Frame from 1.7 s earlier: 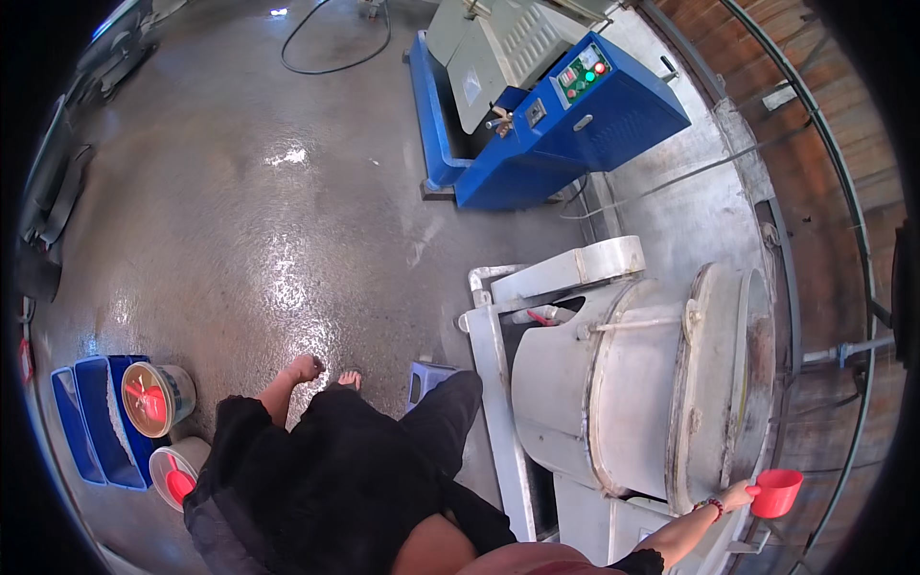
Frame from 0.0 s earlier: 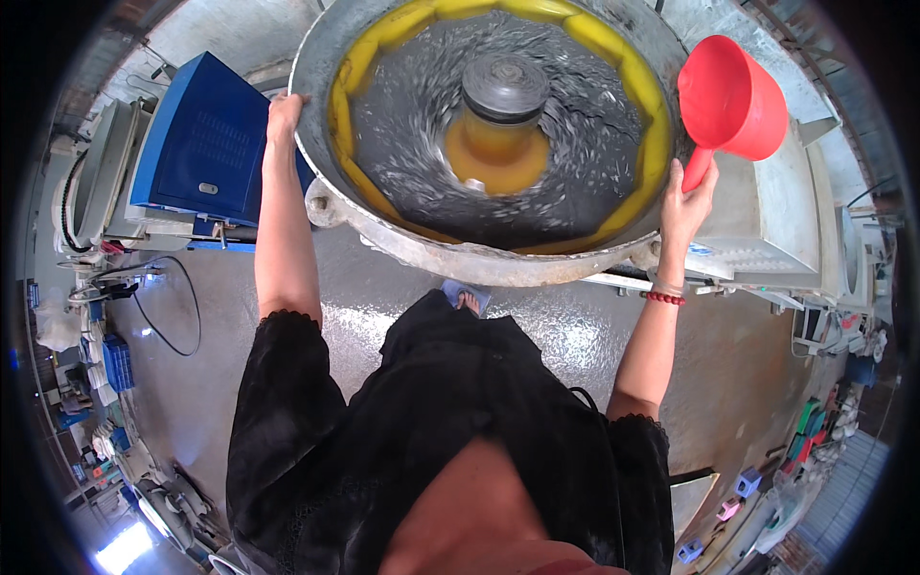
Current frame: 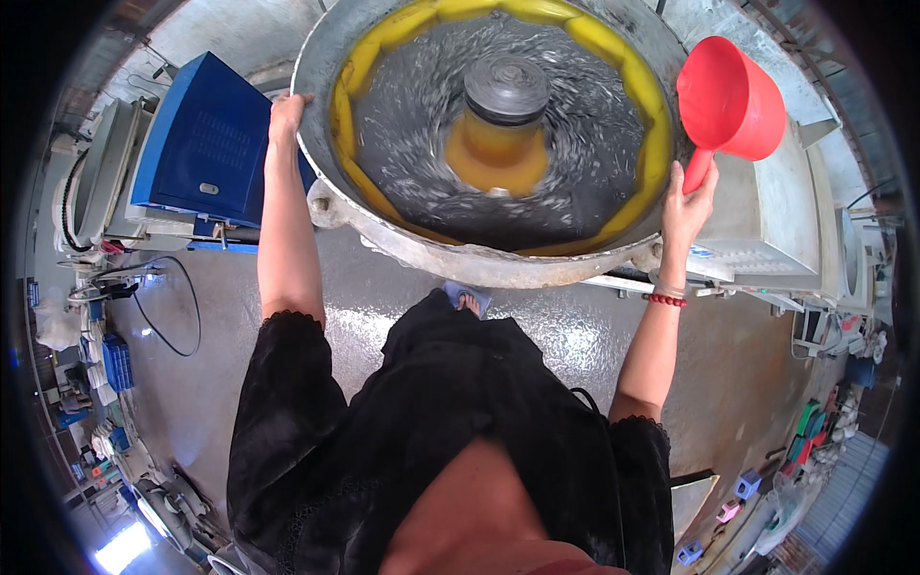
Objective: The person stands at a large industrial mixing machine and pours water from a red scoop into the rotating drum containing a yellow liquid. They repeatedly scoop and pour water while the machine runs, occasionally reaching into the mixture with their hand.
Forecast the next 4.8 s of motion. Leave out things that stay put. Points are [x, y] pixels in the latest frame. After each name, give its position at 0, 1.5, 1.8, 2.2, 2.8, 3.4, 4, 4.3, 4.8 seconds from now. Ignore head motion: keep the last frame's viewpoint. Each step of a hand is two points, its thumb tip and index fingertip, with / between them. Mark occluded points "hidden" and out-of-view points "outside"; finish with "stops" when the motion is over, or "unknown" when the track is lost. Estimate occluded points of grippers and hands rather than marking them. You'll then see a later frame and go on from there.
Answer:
red plastic scoop: [729, 101] [715, 96] [711, 95] [734, 108] [737, 112] [732, 107] [729, 106] stops

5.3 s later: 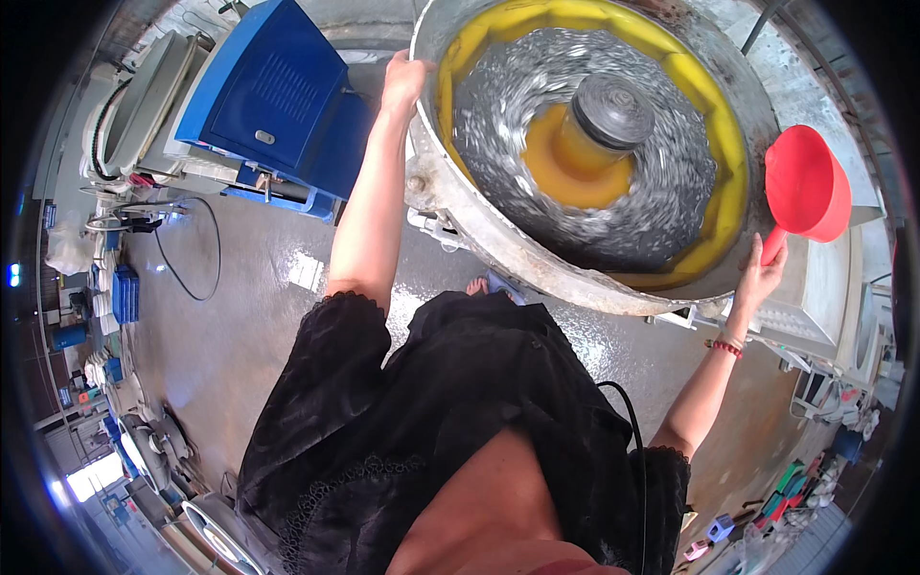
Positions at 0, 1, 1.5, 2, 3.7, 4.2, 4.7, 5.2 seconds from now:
red plastic scoop: [805, 187] [801, 183] [802, 186] [794, 197] [780, 152] hidden hidden hidden
left hand: [432, 66]/[419, 55] [427, 66]/[423, 57] [429, 68]/[421, 58] [418, 65]/[414, 57] [418, 81]/[406, 79] [454, 55]/[436, 47] [454, 55]/[437, 48] [466, 51]/[447, 47]
right hand: [758, 234]/[778, 230] [756, 234]/[776, 230] [755, 235]/[774, 233] [753, 232]/[775, 229] [747, 210]/[770, 205] [598, 84]/[618, 66] [564, 71]/[582, 51] [575, 71]/[593, 52]

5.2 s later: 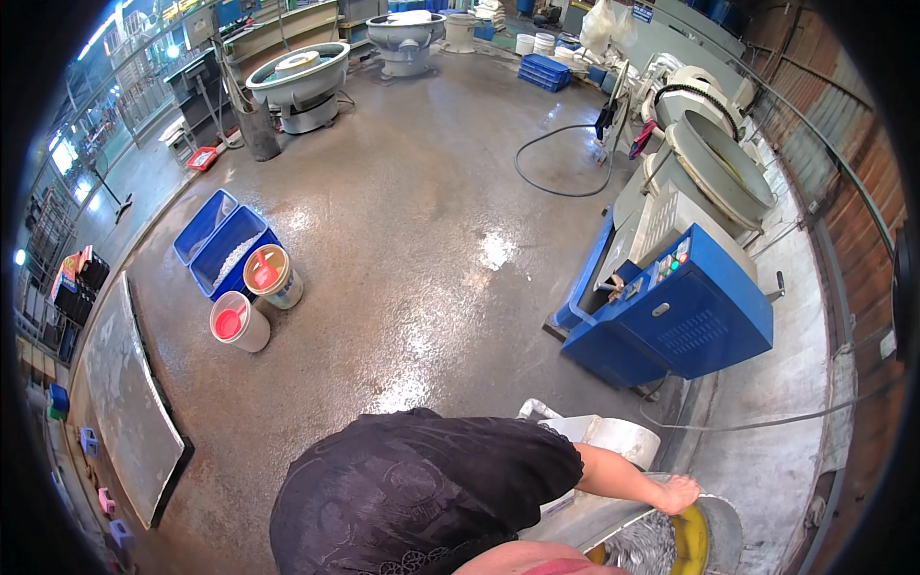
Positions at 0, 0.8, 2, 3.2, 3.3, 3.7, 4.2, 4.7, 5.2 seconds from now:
red plastic scoop: hidden outside [752, 453] [739, 483] [740, 482] [740, 477] [738, 488] [740, 492] [744, 494]
left hand: [681, 509]/[688, 494] [682, 490]/[696, 479] [695, 500]/[704, 484] [676, 519]/[689, 498] stops

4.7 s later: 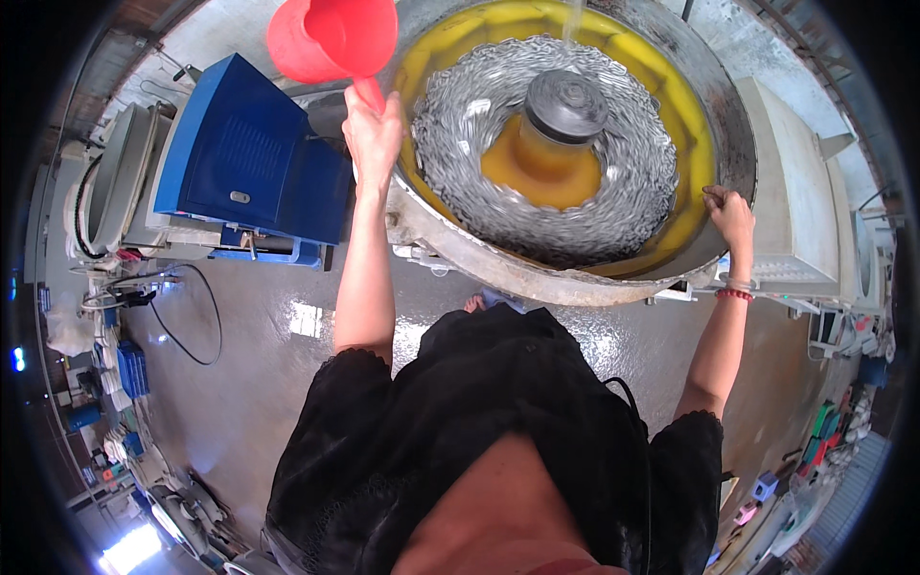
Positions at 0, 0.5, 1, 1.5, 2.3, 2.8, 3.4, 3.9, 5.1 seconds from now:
red plastic scoop: [335, 39] [334, 34] [335, 35] [336, 34] [626, 81] [618, 27] [592, 22] [512, 34] [580, 23]
left hand: [395, 95]/[372, 93] [394, 97]/[371, 95] [394, 97]/[372, 93] [393, 96]/[371, 90] [657, 136]/[655, 139] [394, 68]/[355, 50] [370, 91]/[361, 68] [377, 84]/[366, 71] [371, 90]/[358, 70]
right hand: [709, 200]/[710, 189] [709, 196]/[709, 187] [710, 196]/[709, 188] [711, 197]/[710, 190] [666, 92]/[628, 103] [628, 22]/[637, 31] [602, 15]/[605, 17] [524, 34]/[542, 17] [593, 23]/[587, 24]

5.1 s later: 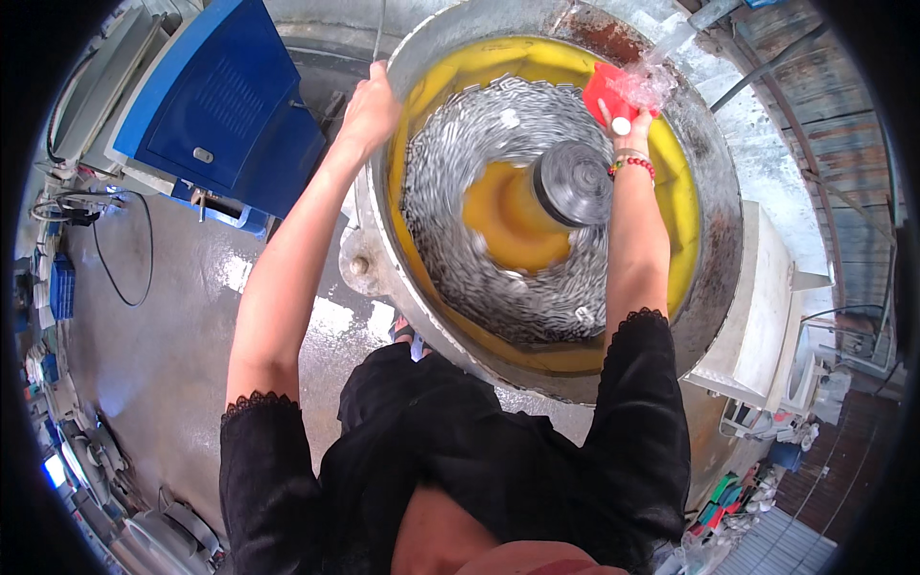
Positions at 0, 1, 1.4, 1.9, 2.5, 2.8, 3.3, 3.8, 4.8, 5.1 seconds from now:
red plastic scoop: [624, 95] [697, 182] [689, 282] [686, 148] [644, 100] [631, 86] [493, 181] [690, 216] [633, 103] [580, 79]
left hand: [387, 96]/[380, 66] [377, 81]/[369, 61] [379, 76]/[374, 60] [405, 76]/[388, 62] [392, 96]/[384, 71] [396, 92]/[391, 74] [403, 76]/[389, 63] [402, 71]/[385, 60] [391, 96]/[387, 71] [398, 94]/[391, 71]
right hand: [638, 101]/[630, 97] [713, 187]/[726, 188] [705, 295]/[711, 240] [709, 152]/[705, 152] [664, 100]/[656, 92] [650, 92]/[645, 88] [516, 188]/[520, 138] [680, 235]/[698, 196] [649, 106]/[646, 102] [592, 85]/[605, 76]

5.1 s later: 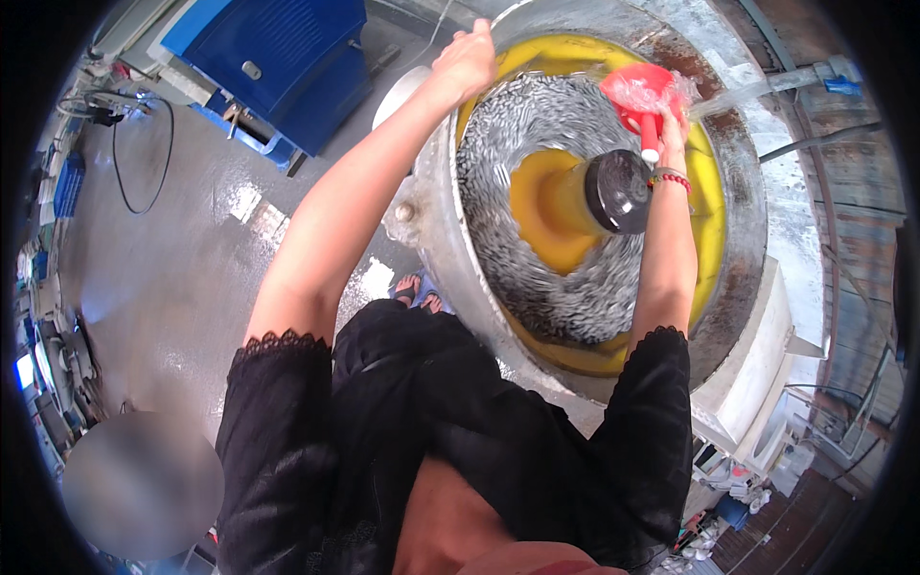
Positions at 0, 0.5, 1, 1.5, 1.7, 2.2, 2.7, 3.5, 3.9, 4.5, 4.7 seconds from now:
red plastic scoop: [647, 95] [570, 248] [717, 211] [674, 137] [672, 136] [626, 93] [573, 283] [701, 139] [671, 123] [597, 74] [573, 145]
right hand: [657, 103]/[670, 99] [600, 259]/[605, 216] [727, 215]/[735, 219] [691, 143]/[688, 138] [691, 144]/[686, 138] [640, 105]/[648, 93] [609, 295]/[591, 238] [707, 140]/[720, 162] [681, 128]/[682, 129] [620, 95]/[638, 80] [597, 164]/[611, 110]

